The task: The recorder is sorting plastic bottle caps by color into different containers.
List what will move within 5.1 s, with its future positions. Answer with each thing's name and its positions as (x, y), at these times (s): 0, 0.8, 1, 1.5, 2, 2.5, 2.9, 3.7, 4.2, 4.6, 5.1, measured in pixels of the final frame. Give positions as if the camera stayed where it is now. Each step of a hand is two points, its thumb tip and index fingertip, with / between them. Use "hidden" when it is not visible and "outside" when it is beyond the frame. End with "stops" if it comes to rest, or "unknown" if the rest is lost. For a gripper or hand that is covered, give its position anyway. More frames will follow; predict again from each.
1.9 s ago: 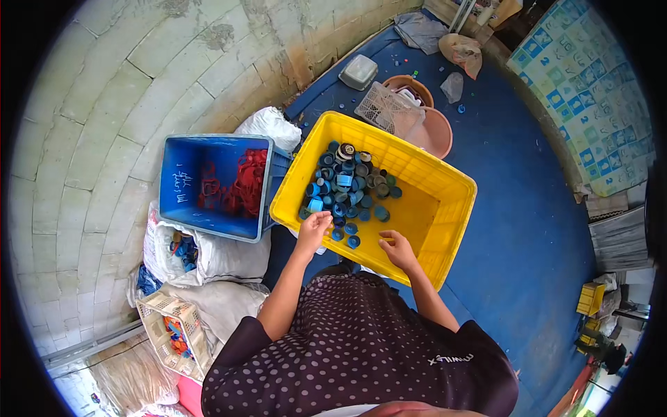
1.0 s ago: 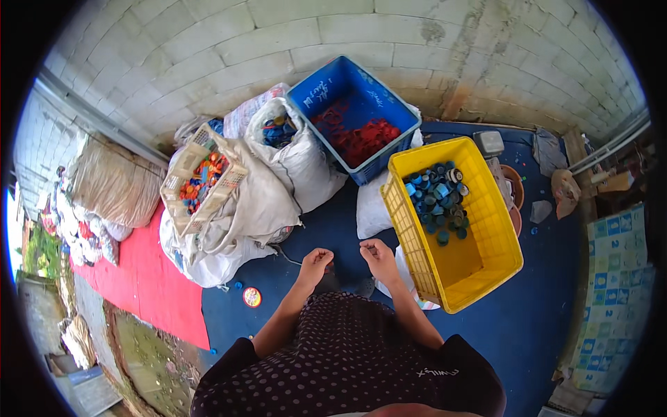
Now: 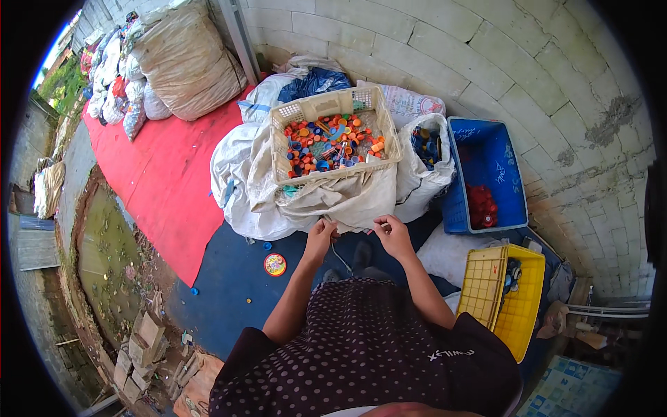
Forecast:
light blue bottle cap: hidden hidden hidden (351, 138) (325, 126) (315, 147) (315, 149) (336, 142) (344, 138) (330, 138) (295, 152)
left hand: (335, 222)/(333, 231) (289, 174)/(298, 185) (295, 167)/(301, 176) (305, 136)/(306, 141) (322, 129)/(327, 132) (311, 147)/(319, 145) (311, 150)/(316, 146) (334, 144)/(336, 143) (344, 141)/(345, 140) (331, 140)/(330, 139) (296, 154)/(295, 151)
right hand: (377, 226)/(377, 222) (358, 154)/(358, 152) (355, 167)/(354, 163) (346, 143)/(352, 137) (326, 129)/(324, 117) (335, 148)/(334, 143) (356, 176)/(356, 173) (349, 142)/(350, 134) (348, 144)/(348, 133) (344, 141)/(344, 134) (351, 176)/(351, 171)

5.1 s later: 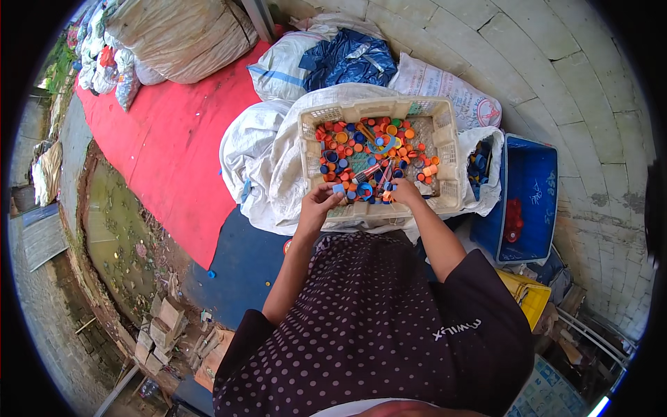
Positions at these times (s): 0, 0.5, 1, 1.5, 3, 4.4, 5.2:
light blue bottle cap: (338, 189) (355, 193) (406, 241) (456, 319) (534, 318) hidden hidden
light blue bottle cap: hidden (385, 190) (413, 244) (458, 322) (533, 321) hidden hidden
left hand: (340, 195)/(337, 186) (356, 201)/(355, 188) (402, 250)/(404, 235) (449, 320)/(457, 310) (532, 322)/(533, 315) (504, 332)/(502, 328) (449, 324)/(447, 322)
right hand: (392, 192)/(391, 183) (388, 191)/(389, 183) (421, 248)/(416, 237) (456, 333)/(464, 321) (531, 324)/(535, 321) (498, 343)/(501, 339) (455, 334)/(459, 327)

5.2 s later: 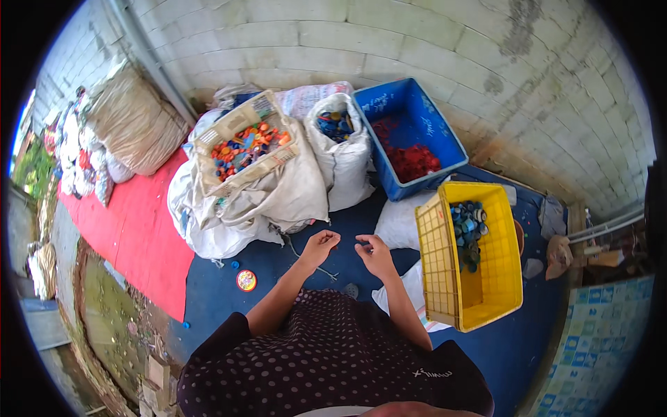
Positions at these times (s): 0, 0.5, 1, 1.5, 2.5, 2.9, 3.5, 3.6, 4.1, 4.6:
light blue bottle cap: hidden hidden hidden hidden hidden (262, 151) (235, 165) (227, 163) (188, 192) (197, 195)
left hand: (339, 236)/(340, 239) (223, 232)/(227, 233) (205, 222)/(208, 230) (202, 185)/(204, 188) (207, 178)/(210, 181) (221, 161)/(223, 163) (234, 171)/(237, 160) (227, 166)/(230, 159) (190, 192)/(188, 190) (198, 195)/(195, 194)
right hand: (358, 247)/(359, 238) (272, 221)/(272, 215) (245, 189)/(245, 184) (251, 140)/(252, 138) (268, 163)/(273, 163) (262, 150)/(269, 151) (238, 163)/(237, 167) (233, 162)/(234, 166) (249, 163)/(250, 160) (255, 157)/(256, 158)

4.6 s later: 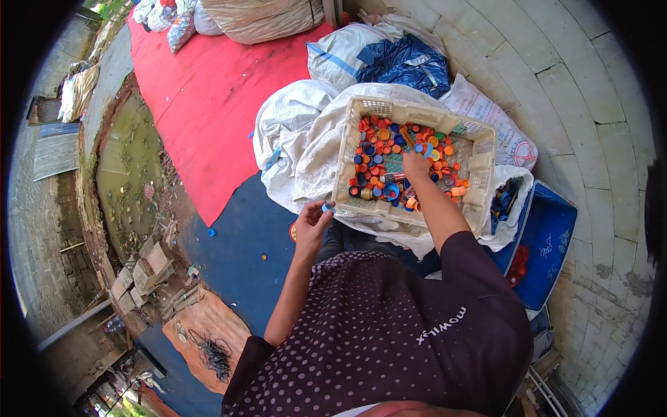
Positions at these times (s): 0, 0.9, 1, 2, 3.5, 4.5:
light blue bottle cap: (327, 207) (398, 182) (399, 183) (317, 188) (404, 235) (438, 349)
blue bottle cap: hidden hidden hidden hidden (410, 238) (440, 351)
left hand: (330, 213)/(324, 202) (398, 192)/(403, 172) (400, 193)/(404, 173) (318, 195)/(314, 181) (402, 244)/(412, 229) (435, 354)/(443, 349)
right hand: (409, 161)/(409, 161) (417, 183)/(420, 180) (414, 184)/(417, 181) (424, 142)/(421, 139) (415, 241)/(413, 242) (441, 351)/(439, 348)

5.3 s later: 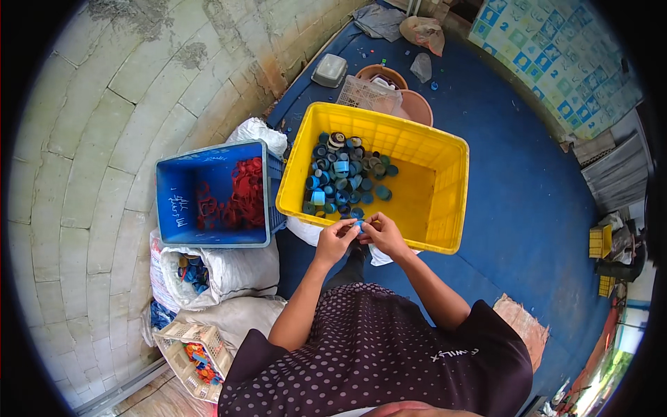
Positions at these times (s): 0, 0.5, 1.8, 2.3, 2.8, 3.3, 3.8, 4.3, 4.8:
light blue bottle cap: (357, 225) (334, 144) hidden hidden hidden hidden hidden hidden hidden
blue bottle cap: (361, 223) (336, 141) hidden hidden hidden hidden hidden hidden hidden
left hand: (356, 226)/(355, 221) (332, 144)/(328, 144) (318, 337)/(321, 338) (285, 398)/(281, 396) (249, 407)/(256, 403) (220, 404)/(231, 407) outside/(243, 413) (256, 401)/(259, 402) (238, 403)/(239, 401)
right hand: (363, 222)/(365, 223) (343, 144)/(342, 139) (343, 321)/(340, 317) (283, 378)/(280, 374) (246, 391)/(245, 386) (219, 386)/(217, 383) (212, 381)/(213, 373) (220, 373)/(213, 371) (218, 365)/(213, 365)

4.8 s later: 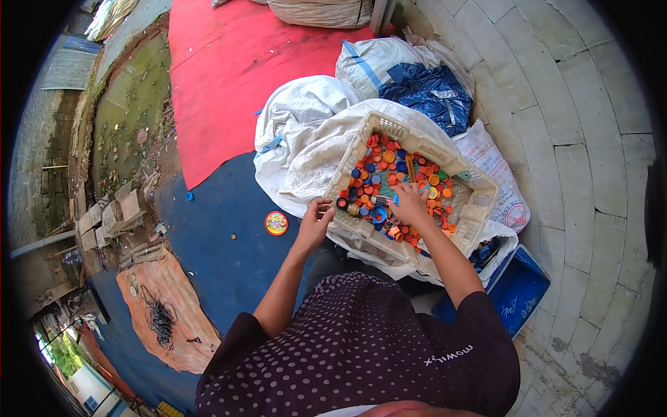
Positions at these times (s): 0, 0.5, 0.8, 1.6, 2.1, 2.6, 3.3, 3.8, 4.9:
dark blue bottle cap: hidden hidden (380, 163) (319, 223) (315, 241) (371, 226) (369, 236) (295, 205) (338, 194)
dark blue bottle cap: hidden hidden hidden hidden hidden (397, 215) (375, 237) hidden hidden
left hand: (334, 209)/(331, 201) (328, 222)/(325, 214) (344, 214)/(340, 204) (327, 230)/(323, 218) (320, 246)/(316, 234) (374, 237)/(371, 219) (370, 246)/(372, 229) (297, 214)/(296, 199) (333, 203)/(343, 188)
right hand: (392, 206)/(394, 189) (375, 164)/(374, 160) (377, 163)/(379, 161) (368, 184)/(373, 178) (366, 187)/(372, 178) (403, 217)/(398, 215) (379, 241)/(376, 239) (354, 204)/(351, 192) (349, 202)/(350, 195)

